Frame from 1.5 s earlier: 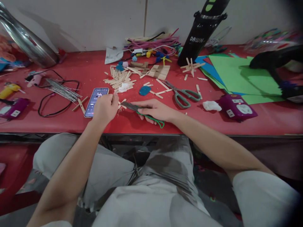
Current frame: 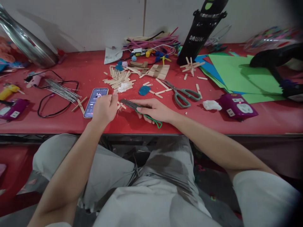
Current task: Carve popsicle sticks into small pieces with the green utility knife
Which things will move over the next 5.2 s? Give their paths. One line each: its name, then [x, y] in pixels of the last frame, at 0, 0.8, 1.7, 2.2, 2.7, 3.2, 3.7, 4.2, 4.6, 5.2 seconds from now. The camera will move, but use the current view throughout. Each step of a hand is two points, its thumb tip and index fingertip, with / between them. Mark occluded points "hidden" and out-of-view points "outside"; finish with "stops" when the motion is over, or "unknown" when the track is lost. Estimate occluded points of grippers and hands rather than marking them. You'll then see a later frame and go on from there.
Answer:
green utility knife: [141, 112] [140, 113] [140, 113] [142, 111] [141, 104] [139, 110] stops
left hand: [116, 93]/[111, 107] [116, 93]/[112, 106] [116, 93]/[111, 106] [114, 95]/[106, 108] [114, 94]/[107, 108] [113, 95]/[108, 109] [117, 99]/[108, 109] [111, 92]/[112, 107] [111, 96]/[104, 108] [112, 98]/[103, 107]
right hand: [138, 110]/[128, 100] [137, 110]/[127, 101] [137, 110]/[127, 102] [139, 109]/[128, 103] [139, 101]/[130, 92] [136, 109]/[126, 100] stops

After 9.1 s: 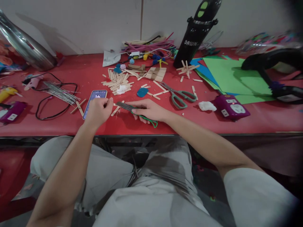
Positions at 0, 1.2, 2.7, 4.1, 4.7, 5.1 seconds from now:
green utility knife: [136, 112] [138, 101] [152, 82] [163, 81] [163, 83] [162, 89]
wooden popsicle stick: [116, 105] [116, 106] [130, 88] [125, 86] [128, 89] [132, 92]
left hand: [112, 100]/[103, 110] [111, 99]/[102, 111] [129, 80]/[120, 88] [123, 80]/[116, 89] [126, 82]/[119, 90] [129, 83]/[121, 92]
right hand: [133, 111]/[124, 103] [137, 100]/[131, 90] [149, 88]/[152, 73] [160, 86]/[157, 75] [161, 88]/[156, 77] [160, 94]/[154, 87]

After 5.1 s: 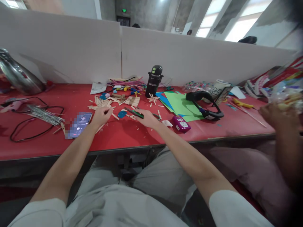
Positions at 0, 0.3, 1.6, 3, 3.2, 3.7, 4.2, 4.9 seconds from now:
green utility knife: [136, 113] [133, 118] [133, 123] [131, 123] [132, 123] [130, 122] [129, 123] [130, 118]
wooden popsicle stick: [115, 116] [114, 117] [117, 120] [117, 120] [117, 120] [117, 120] [117, 120] [119, 111]
left hand: [112, 110]/[106, 115] [112, 110]/[105, 116] [116, 113]/[108, 118] [116, 113]/[108, 117] [117, 113]/[108, 118] [117, 111]/[109, 118] [118, 111]/[109, 116] [114, 109]/[116, 106]
right hand: [134, 117]/[131, 112] [133, 122]/[128, 118] [131, 123]/[126, 121] [130, 124]/[126, 122] [130, 124]/[126, 121] [130, 124]/[125, 123] [129, 124]/[125, 124] [131, 119]/[129, 123]

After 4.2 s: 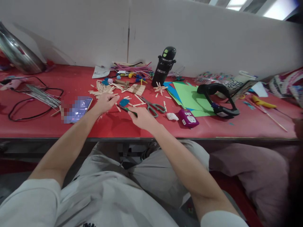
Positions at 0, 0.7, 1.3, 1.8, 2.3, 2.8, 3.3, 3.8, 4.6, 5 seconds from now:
green utility knife: [130, 112] [132, 106] [133, 108] [133, 109] [134, 109] [134, 108] [135, 108] stops
wooden popsicle stick: [117, 107] [120, 98] [121, 101] [121, 103] [122, 104] [122, 103] [123, 104] [122, 101] [123, 98] [117, 94]
left hand: [119, 97]/[109, 102] [115, 95]/[118, 92] [122, 113]/[123, 91] [122, 114]/[123, 93] [124, 115]/[124, 95] [125, 114]/[123, 95] [125, 116]/[125, 95] [125, 113]/[123, 92] [120, 103]/[119, 103] [113, 96]/[114, 98]
right hand: [130, 113]/[126, 112] [133, 107]/[131, 112] [135, 107]/[134, 113] [134, 109]/[131, 113] [136, 109]/[133, 113] [134, 109]/[131, 113] [136, 109]/[133, 110] [133, 109]/[133, 114] stops

